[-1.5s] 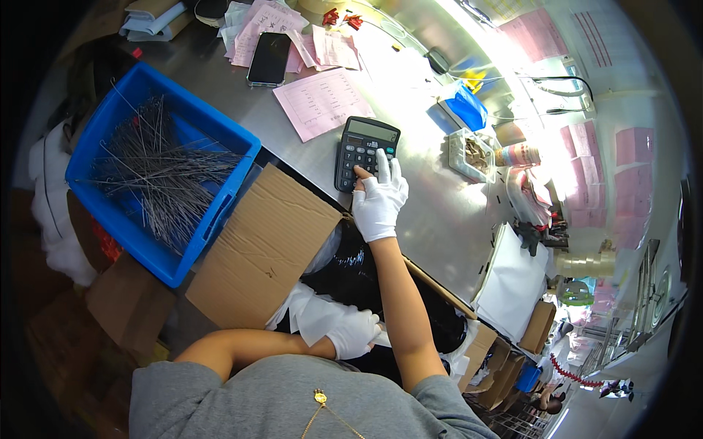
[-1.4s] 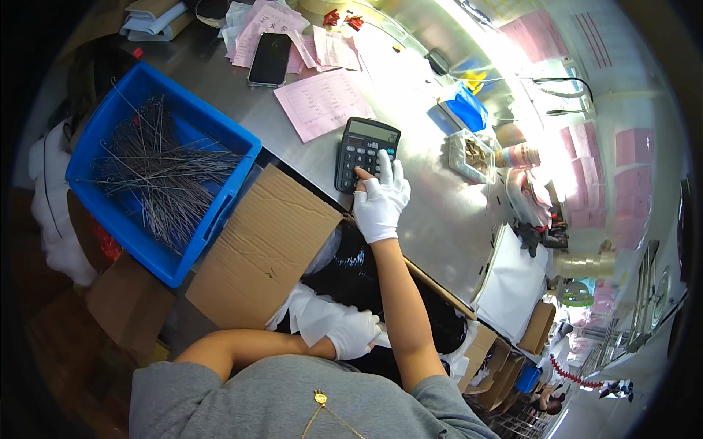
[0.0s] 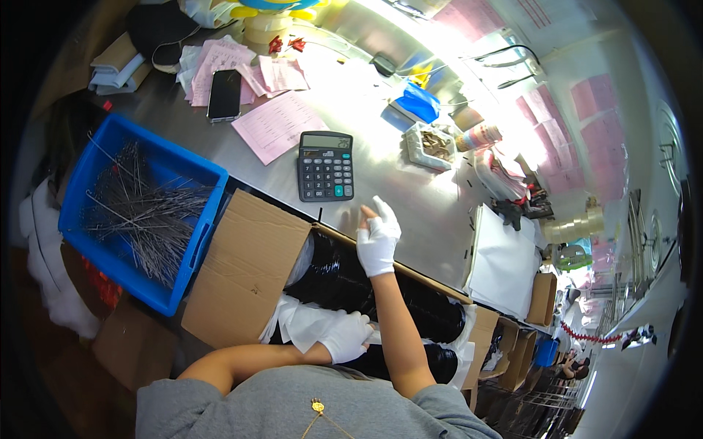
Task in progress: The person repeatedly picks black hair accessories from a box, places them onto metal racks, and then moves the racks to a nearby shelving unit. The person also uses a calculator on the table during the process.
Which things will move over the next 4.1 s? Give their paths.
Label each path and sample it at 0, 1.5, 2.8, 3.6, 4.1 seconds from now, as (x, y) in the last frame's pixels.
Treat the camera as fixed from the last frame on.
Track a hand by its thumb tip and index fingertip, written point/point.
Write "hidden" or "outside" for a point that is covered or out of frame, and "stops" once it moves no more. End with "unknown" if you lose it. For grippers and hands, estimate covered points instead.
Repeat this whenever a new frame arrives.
crumpled white liner sheet: (316, 325) (324, 300) (340, 310) stops
left hand: (365, 343)/(366, 333) (282, 334)/(280, 305) (282, 335)/(285, 312) (280, 336)/(284, 310) (258, 320)/(243, 290)
right hand: (364, 222)/(364, 210) (343, 180)/(346, 162) (334, 186)/(331, 175) (361, 199)/(359, 190) (352, 214)/(363, 194)

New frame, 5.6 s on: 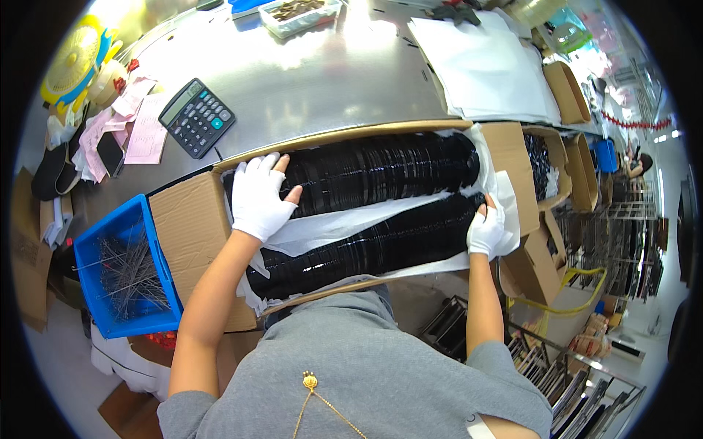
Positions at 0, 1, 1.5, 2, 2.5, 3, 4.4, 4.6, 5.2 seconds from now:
left hand: (294, 187)/(283, 153) (301, 185)/(299, 151) (339, 197)/(325, 154) (337, 162)/(327, 137) (371, 173)/(362, 140) (384, 158)/(377, 131) (315, 181)/(314, 149) stops
right hand: (482, 206)/(487, 195) (476, 197)/(484, 200) stops

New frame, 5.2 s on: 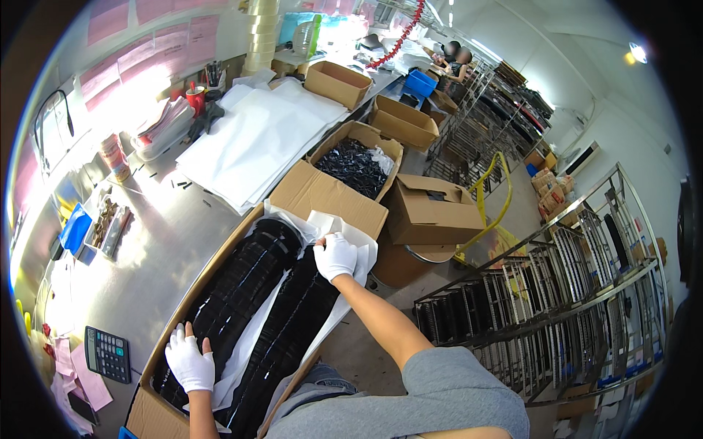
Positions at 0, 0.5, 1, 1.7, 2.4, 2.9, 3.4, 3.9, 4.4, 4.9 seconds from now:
long cardboard box of black hair accessories: (258, 315) (258, 315) (258, 315) (258, 315) (258, 315) (258, 315) (258, 315) (258, 328) (260, 335) (265, 334)
large white cover sheet: (260, 136) (260, 136) (260, 136) (260, 136) (250, 141) (253, 268) (245, 340) (255, 328) stops
left hand: (204, 343)/(185, 325) (204, 343)/(185, 325) (193, 340)/(179, 327) (234, 363)/(205, 356) (274, 421)/(252, 435) (239, 358)/(230, 350) (221, 401)/(188, 399) outside (250, 383)/(213, 384) outside
right hand: (319, 242)/(323, 245) (318, 243)/(323, 245) (317, 242)/(321, 244) (263, 190)/(266, 187) (244, 177)/(246, 169) (289, 347)/(278, 352) (266, 286)/(247, 266) (339, 189)/(347, 178) (291, 291)/(275, 266) (361, 263)/(346, 266)

